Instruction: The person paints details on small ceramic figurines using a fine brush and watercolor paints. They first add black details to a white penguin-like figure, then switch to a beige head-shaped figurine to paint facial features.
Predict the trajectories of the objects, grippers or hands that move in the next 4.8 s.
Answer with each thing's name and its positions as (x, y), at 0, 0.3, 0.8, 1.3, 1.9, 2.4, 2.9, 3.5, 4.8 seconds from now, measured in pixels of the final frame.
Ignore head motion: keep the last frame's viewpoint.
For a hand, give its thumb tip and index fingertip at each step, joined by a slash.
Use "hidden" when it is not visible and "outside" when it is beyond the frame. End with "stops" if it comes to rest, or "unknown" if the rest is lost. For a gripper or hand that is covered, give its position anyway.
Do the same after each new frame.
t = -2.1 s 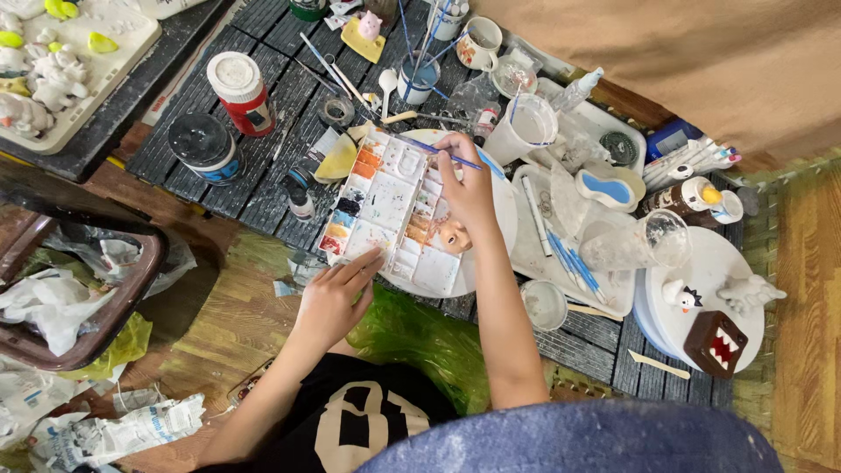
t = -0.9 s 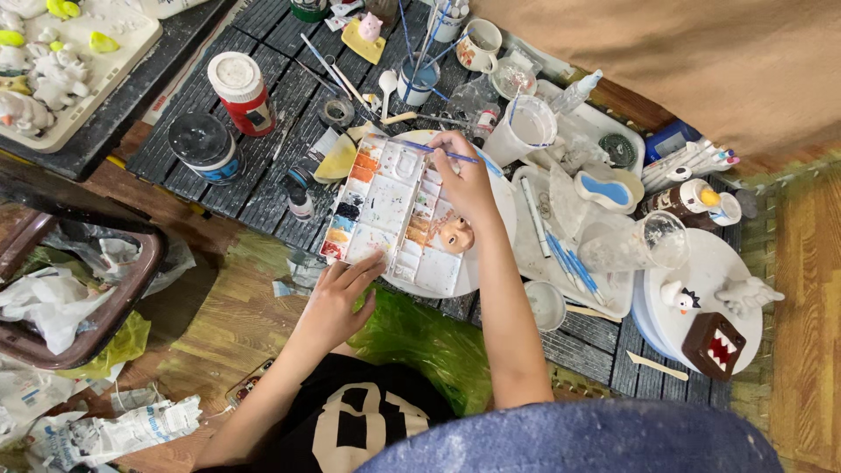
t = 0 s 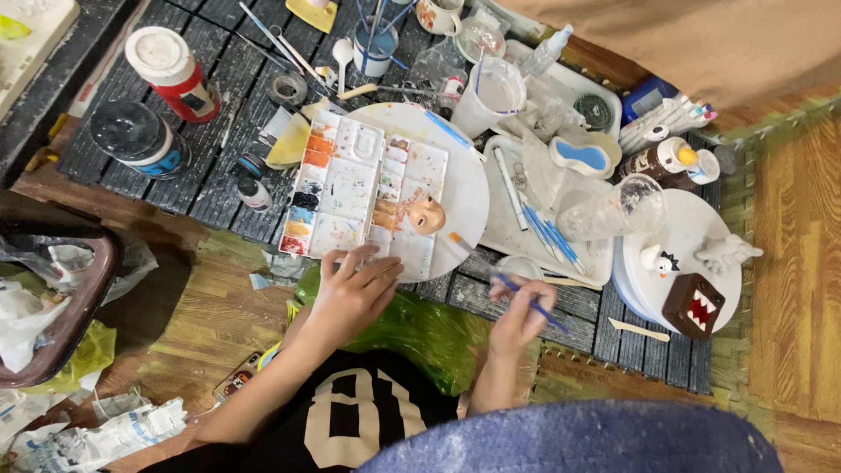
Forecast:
blue-handled paintbrush: (509, 282) (486, 284) (477, 276) (469, 274) (479, 275) (476, 277) (452, 285) (467, 277) (512, 228)
light blue sculpting tool: (448, 130) (448, 130) (448, 130) (448, 130) (448, 130) (471, 145) stops
left hand: (391, 287)/(400, 268) (400, 287)/(404, 273) (395, 281)/(398, 269) (389, 277)/(393, 270) (389, 276)/(389, 270) (379, 272)/(374, 265) stops
right hand: (526, 287)/(524, 285) (493, 290)/(496, 284) (487, 283)/(487, 278) (474, 280)/(475, 275) (484, 280)/(484, 274) (476, 279)/(476, 272) (451, 294)/(453, 287) (471, 286)/(464, 275) (525, 228)/(521, 225)

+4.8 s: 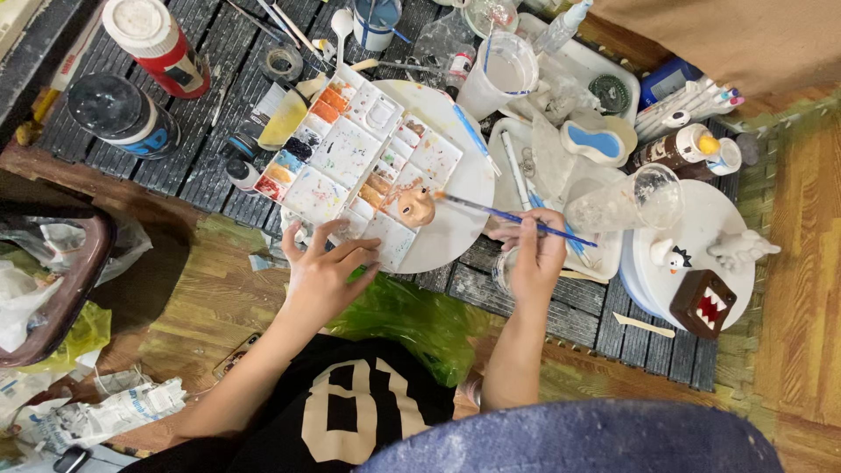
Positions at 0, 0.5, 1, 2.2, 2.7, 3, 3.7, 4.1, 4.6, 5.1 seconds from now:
blue-handled paintbrush: (515, 218) (519, 211) (517, 221) (469, 266) (483, 262) (515, 270) (440, 272) (462, 263) (456, 266) (440, 279)
white folding paint palette: (359, 168) (359, 168) (359, 167) (372, 202) (370, 199) (358, 169) (377, 143) (376, 142) (377, 147) (360, 161)
beige head figurine: (415, 208) (415, 208) (415, 208) (443, 193) (438, 198) (419, 205) (387, 196) (387, 197) (393, 200) (407, 207)
light blue sculpting tool: (472, 131) (472, 131) (472, 131) (412, 91) (426, 95) (463, 121) (486, 192) (486, 193) (488, 190) (481, 148)
left hand: (375, 267)/(370, 258) (375, 267)/(370, 258) (375, 266)/(369, 259) (422, 296)/(426, 263) (411, 290)/(412, 266) (362, 258)/(354, 252) (341, 245)/(335, 230) (341, 242)/(336, 230) (349, 248)/(343, 239) (365, 271)/(366, 260)
right hand: (529, 218)/(525, 215) (534, 209)/(528, 207) (528, 222)/(520, 218) (475, 274)/(472, 267) (501, 277)/(504, 268) (530, 287)/(535, 276) (451, 279)/(451, 275) (462, 272)/(459, 268) (460, 272)/(456, 271) (459, 293)/(450, 290)

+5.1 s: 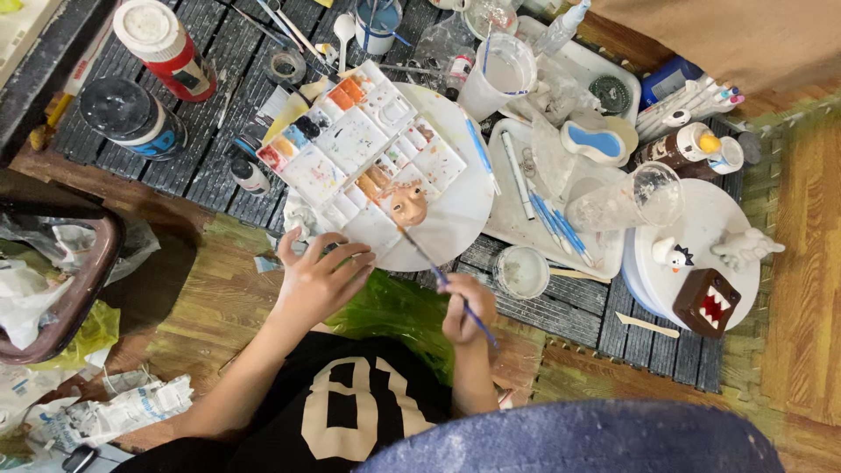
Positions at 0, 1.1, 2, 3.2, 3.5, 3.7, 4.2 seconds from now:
blue-handled paintbrush: (442, 277) (509, 264) (468, 246) (482, 242) (525, 245) (522, 269) (526, 275)
white folding paint palette: (360, 162) (362, 181) (390, 212) (391, 210) (385, 210) (371, 193) (371, 146)
beige head figurine: (407, 206) (427, 202) (445, 176) (444, 170) (445, 178) (435, 196) (389, 201)
light blue sculpting tool: (480, 147) (447, 109) (373, 92) (361, 94) (377, 91) (423, 97) (485, 183)
left hand: (366, 270)/(368, 260) (379, 286)/(382, 274) (380, 268)/(375, 239) (389, 279)/(383, 244) (375, 273)/(370, 234) (357, 238)/(344, 207) (358, 260)/(351, 237)
right hand: (460, 292)/(451, 289) (528, 275)/(518, 267) (475, 250)/(469, 248) (494, 252)/(492, 244) (538, 255)/(533, 250) (540, 280)/(533, 274) (548, 288)/(539, 280)

